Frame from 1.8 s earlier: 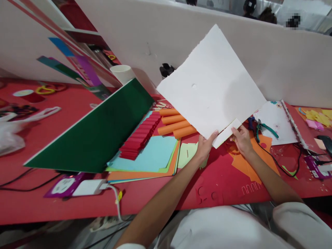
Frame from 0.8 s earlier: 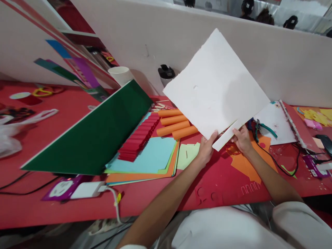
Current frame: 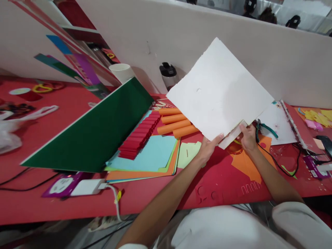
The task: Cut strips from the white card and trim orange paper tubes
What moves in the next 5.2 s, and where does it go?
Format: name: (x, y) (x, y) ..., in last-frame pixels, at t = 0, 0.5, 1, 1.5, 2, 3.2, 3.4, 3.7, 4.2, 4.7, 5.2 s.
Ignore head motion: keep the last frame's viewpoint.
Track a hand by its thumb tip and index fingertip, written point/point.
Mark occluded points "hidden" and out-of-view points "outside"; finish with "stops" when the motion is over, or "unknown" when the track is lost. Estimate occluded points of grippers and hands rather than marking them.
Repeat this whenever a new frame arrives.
large white card sheet: (219, 91) (223, 97) (221, 94) (219, 94) (193, 74) (219, 128) (219, 136) (217, 146) (215, 129) (243, 87) (266, 105)
white card strip: (232, 135) (232, 137) (231, 136) (242, 139) (254, 130) (263, 128) (261, 130) (259, 132) (262, 150) (251, 140) (252, 125)
left hand: (223, 133)/(222, 128) (223, 132)/(223, 131) (220, 131)/(220, 128) (217, 129)/(214, 122) (199, 121)/(196, 117) (190, 151)/(188, 148) (192, 142)/(193, 138) (190, 134)/(190, 128) (184, 121)/(183, 118) (175, 112)/(178, 111) (189, 124)/(189, 121)
right hand: (238, 124)/(239, 125) (237, 124)/(239, 127) (237, 124)/(238, 127) (240, 124)/(242, 122) (256, 117)/(258, 113) (254, 118)/(255, 112) unknown

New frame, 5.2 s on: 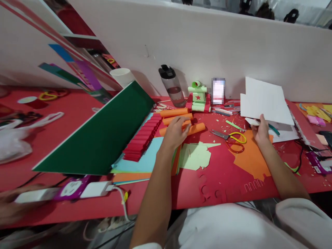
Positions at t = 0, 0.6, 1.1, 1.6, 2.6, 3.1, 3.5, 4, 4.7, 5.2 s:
large white card sheet: (266, 102) (273, 112) stops
white card strip: (253, 122) (257, 125) (258, 128) (230, 137) (224, 129) (225, 128) (225, 128) (226, 128) (226, 117) (223, 123)
orange paper tube: (191, 129) (191, 129) (191, 129) (193, 131) (208, 134) (215, 137) (214, 136) (201, 134) (197, 137) (197, 137)
orange paper tube: (172, 129) (172, 129) (172, 129) (172, 129) (172, 129) (172, 129) (172, 129) (172, 129) (179, 127) (192, 126)
left hand: (190, 124)/(190, 122) (194, 129)/(194, 125) (195, 132)/(194, 124) (193, 135)/(195, 128) (209, 139)/(211, 128) (214, 142)/(218, 131) (213, 141)/(217, 129) (199, 139)/(204, 130) (181, 131)/(183, 123) (192, 130)/(196, 122)
right hand: (262, 111)/(259, 118) (256, 112)/(254, 119) (250, 115)/(245, 117) (233, 128)/(234, 123) (235, 124)/(234, 122) (225, 135)/(226, 133) (225, 134)/(227, 131) (238, 124)/(241, 121) (238, 122)/(238, 119) (235, 123)/(235, 120)

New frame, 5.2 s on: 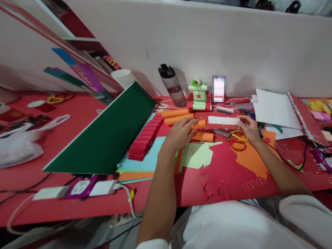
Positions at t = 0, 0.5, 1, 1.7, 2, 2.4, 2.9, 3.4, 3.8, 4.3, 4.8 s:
white card strip: (224, 121) (221, 126) (224, 130) hidden hidden hidden hidden hidden (210, 128) (214, 133) (213, 133)
orange paper tube: (192, 125) (201, 127) (209, 130) (215, 134) (215, 134) (215, 133) (216, 131) (217, 126) (221, 128) (220, 133) (220, 134)
left hand: (194, 129)/(197, 120) (203, 132)/(208, 123) (211, 135)/(218, 125) (209, 136)/(212, 133) (209, 136)/(212, 133) (208, 136)/(212, 133) (216, 139)/(215, 125) (209, 130)/(206, 118) (217, 134)/(212, 120) (224, 142)/(220, 127) (225, 143)/(222, 127)
right hand: (237, 121)/(236, 118) (233, 125)/(232, 122) (229, 129)/(229, 125) (228, 133)/(226, 126) (228, 133)/(227, 126) (229, 132)/(227, 126) (230, 132)/(228, 125) (233, 127)/(233, 121) (233, 129)/(232, 122) (231, 132)/(231, 123) (231, 131)/(231, 123)

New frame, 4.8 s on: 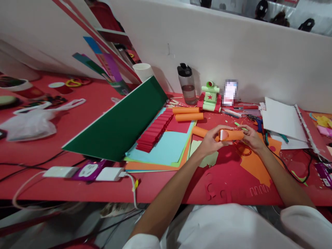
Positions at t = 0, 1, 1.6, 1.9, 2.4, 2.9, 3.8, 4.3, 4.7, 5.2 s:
white card strip: (222, 135) (223, 134) (214, 122) (216, 123) (227, 135) (218, 125) hidden hidden hidden hidden
orange paper tube: (232, 136) (232, 134) (229, 128) (229, 129) (232, 136) (231, 131) (233, 126) (232, 129) (232, 129) (228, 127)
left hand: (234, 145)/(232, 130) (234, 143)/(230, 131) (226, 127)/(220, 125) (228, 129)/(220, 127) (234, 142)/(231, 131) (228, 133)/(221, 119) (215, 121)/(214, 125) (220, 128)/(216, 130) (219, 124)/(216, 129) (216, 123)/(213, 127)
right hand: (238, 135)/(238, 128) (240, 135)/(239, 128) (234, 136)/(235, 127) (233, 138)/(233, 129) (231, 142)/(231, 133) (233, 141)/(232, 132) (239, 133)/(242, 126) stops

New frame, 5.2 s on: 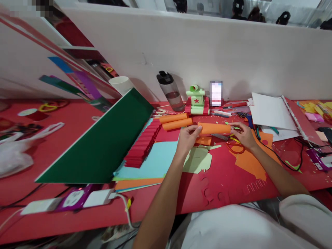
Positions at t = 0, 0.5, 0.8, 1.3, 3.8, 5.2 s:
large white card sheet: (272, 112) (272, 112) (272, 112) (272, 112) (205, 96) (199, 100)
white card strip: hidden (225, 125) (226, 120) (225, 125) (243, 109) (234, 113)
orange paper tube: (215, 129) (185, 123) (184, 130) stops
left hand: (204, 126)/(202, 130) (170, 118)/(166, 123) (172, 125)/(165, 120) (186, 126)/(184, 121) (163, 79)/(182, 92) (183, 122)/(177, 116)
right hand: (230, 131)/(229, 125) (236, 125)/(238, 121) (236, 125)/(238, 121) (235, 127)/(235, 118) (252, 115)/(251, 109) (237, 123)/(236, 119)

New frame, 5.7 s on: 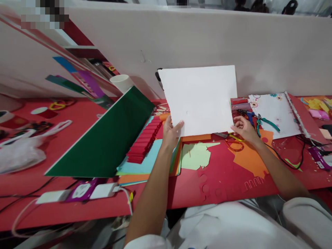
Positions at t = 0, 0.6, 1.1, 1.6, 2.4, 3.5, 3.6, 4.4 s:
large white card sheet: (200, 100) (199, 99) (203, 102) (202, 101) (203, 101) (228, 73) (227, 76) (228, 84)
white card strip: (228, 115) (228, 115) (229, 116) (228, 116) (230, 116) (247, 106) (246, 108) (241, 117)
left hand: (185, 121)/(179, 115) (185, 121)/(180, 114) (187, 122)/(181, 116) (187, 121)/(181, 116) (184, 120)/(182, 115) (190, 144)/(191, 142) (189, 152)/(193, 150) (207, 136)/(208, 136)
right hand: (230, 127)/(233, 122) (230, 126)/(233, 122) (231, 126)/(232, 109) (230, 127)/(232, 109) (231, 126)/(231, 114) (241, 118)/(246, 113) (240, 119)/(245, 114) (232, 125)/(237, 119)

